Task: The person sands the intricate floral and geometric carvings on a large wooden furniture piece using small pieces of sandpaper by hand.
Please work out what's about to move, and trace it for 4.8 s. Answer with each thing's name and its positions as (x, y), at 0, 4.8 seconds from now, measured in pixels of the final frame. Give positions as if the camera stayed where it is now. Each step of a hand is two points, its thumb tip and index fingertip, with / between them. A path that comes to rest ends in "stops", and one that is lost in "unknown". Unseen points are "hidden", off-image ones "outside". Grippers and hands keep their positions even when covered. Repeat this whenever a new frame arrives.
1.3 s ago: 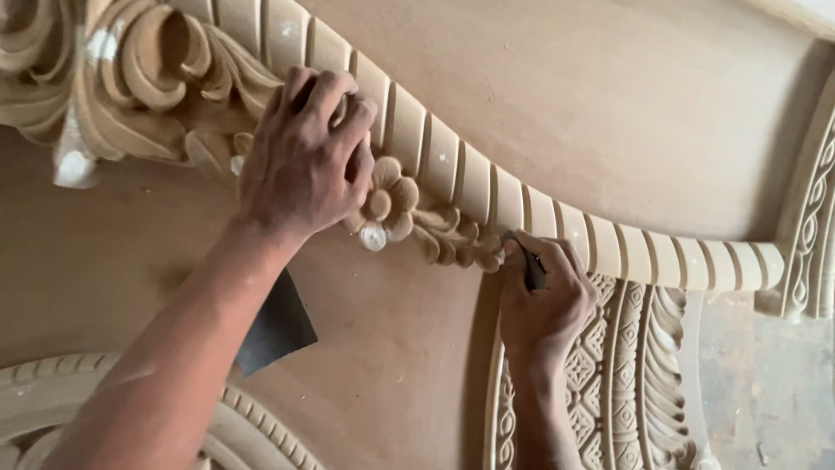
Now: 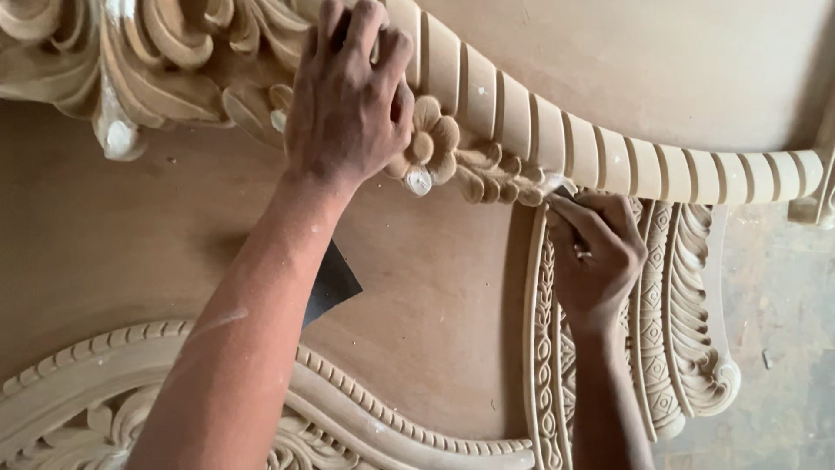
small folded dark sandpaper piece: (564, 196) (525, 194)
left hand: (391, 79)/(387, 59) (371, 79)/(377, 25)
right hand: (547, 211)/(551, 196) (544, 206)/(521, 193)

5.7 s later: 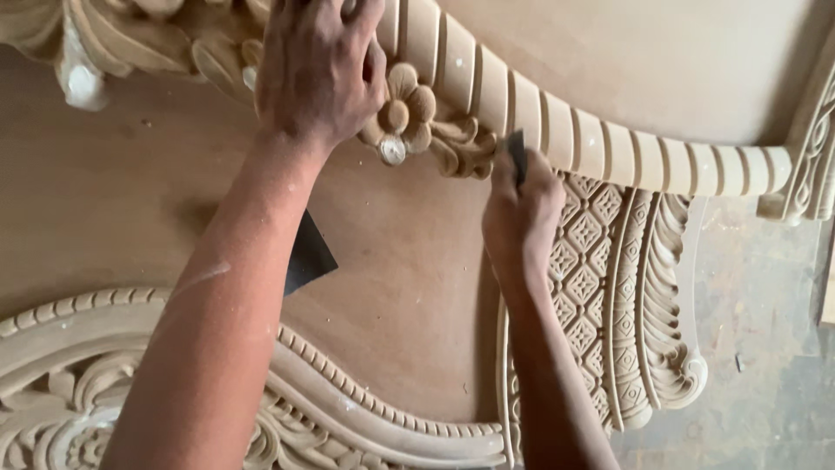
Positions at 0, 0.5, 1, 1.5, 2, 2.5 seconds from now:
small folded dark sandpaper piece: (517, 153) (489, 156) (480, 148) (486, 147) (487, 141) (491, 151)
left hand: (362, 32)/outside (364, 33)/outside (367, 39)/outside (370, 40)/outside (366, 39)/outside (365, 39)/(365, 13)
right hand: (514, 147)/(495, 149) (504, 163)/(487, 147) (503, 158)/(482, 140) (500, 162)/(473, 158) (501, 162)/(487, 155) (507, 171)/(487, 150)

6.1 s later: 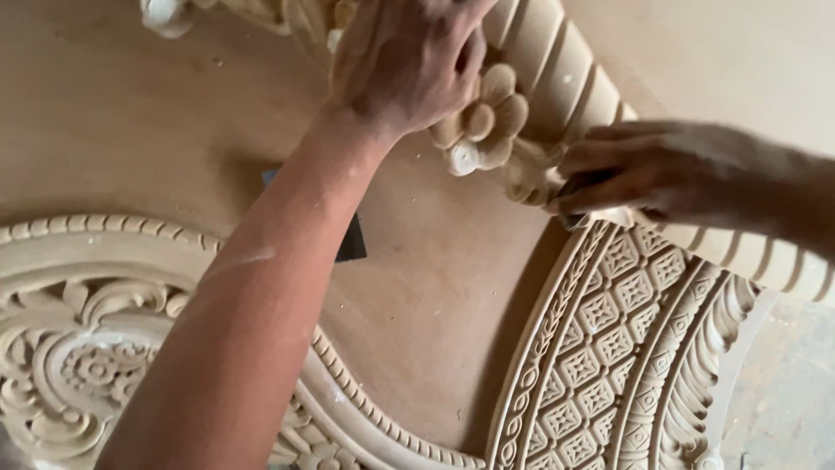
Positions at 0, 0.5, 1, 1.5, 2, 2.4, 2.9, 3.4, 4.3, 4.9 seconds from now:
small folded dark sandpaper piece: (581, 191) (701, 122) (596, 263) (524, 253) (533, 266) (551, 247) (511, 183) (542, 193) (559, 303) (573, 170)
right hand: (608, 193)/(544, 206) (629, 170)/(602, 168) (597, 262)/(591, 257) (516, 322)/(542, 289) (751, 167)/(814, 136) (741, 174)/(780, 145) (753, 172)/(785, 147) (751, 177)/(787, 145) (579, 307)/(565, 292) (554, 218)/(552, 207)

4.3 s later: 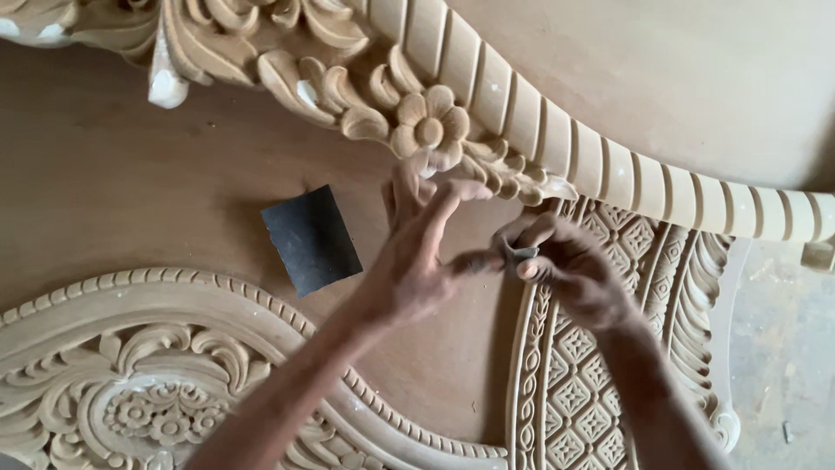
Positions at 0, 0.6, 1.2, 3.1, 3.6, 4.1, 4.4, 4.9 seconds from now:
small folded dark sandpaper piece: (518, 253) (505, 138) (549, 72) (516, 162) (485, 148) (499, 157) (503, 157) (474, 133)
left hand: (492, 250)/(474, 195) (406, 71)/(388, 37) (401, 73)/(390, 35) unknown
right hand: (533, 251)/(522, 243) (499, 182)/(495, 173) (509, 109)/(511, 102) (490, 155)/(494, 145) (478, 153)/(473, 152) (492, 168)/(485, 156) (508, 167)/(499, 149) (475, 140)/(472, 130)

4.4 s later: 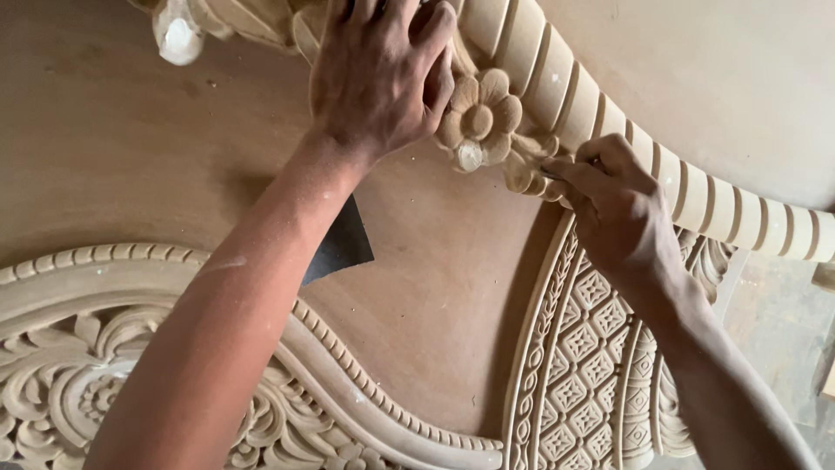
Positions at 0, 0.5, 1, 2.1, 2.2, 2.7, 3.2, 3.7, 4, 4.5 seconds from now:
small folded dark sandpaper piece: (551, 171) (525, 143) (552, 148) (548, 142) (533, 129) (531, 130) (581, 117) (598, 107) (539, 124) (526, 133)
left hand: (436, 51)/(441, 4) (430, 51)/(433, 13) (431, 49)/(427, 22) (438, 50)/(427, 23) (438, 48)/(427, 24) (442, 48)/(429, 19) (441, 47)/(432, 16) (436, 50)/(431, 19) stops
right hand: (554, 182)/(547, 162) (526, 151)/(523, 139) (553, 167)/(544, 150) (548, 142)/(540, 135) (543, 132)/(530, 113) (530, 143)/(528, 123) (566, 129)/(546, 125) (593, 106)/(588, 101) (535, 129)/(531, 123) (532, 148)/(514, 137)

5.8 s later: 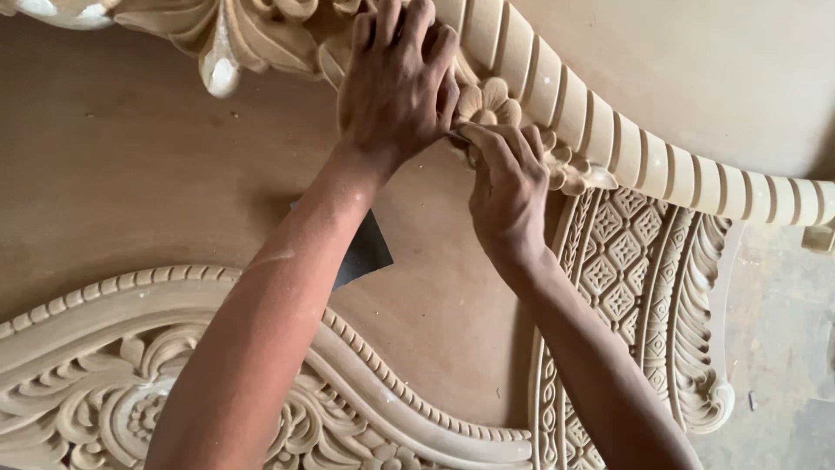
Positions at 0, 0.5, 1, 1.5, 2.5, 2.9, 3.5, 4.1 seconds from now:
small folded dark sandpaper piece: (457, 134) (466, 127) (462, 104) (497, 160) (535, 137) (544, 129) (528, 126) (520, 106)
left hand: (448, 72)/(438, 50) (431, 43)/(436, 42) (416, 45)/(429, 48) (418, 42)/(427, 49) (425, 48)/(429, 45) (422, 44)/(431, 41) (423, 44)/(434, 34) (421, 46)/(439, 21)
right hand: (480, 145)/(468, 132) (468, 134)/(472, 130) (472, 98)/(478, 102) (510, 162)/(485, 152) (516, 139)/(522, 126) (513, 127)/(521, 122) (510, 112)/(513, 113) (498, 99)/(493, 96)

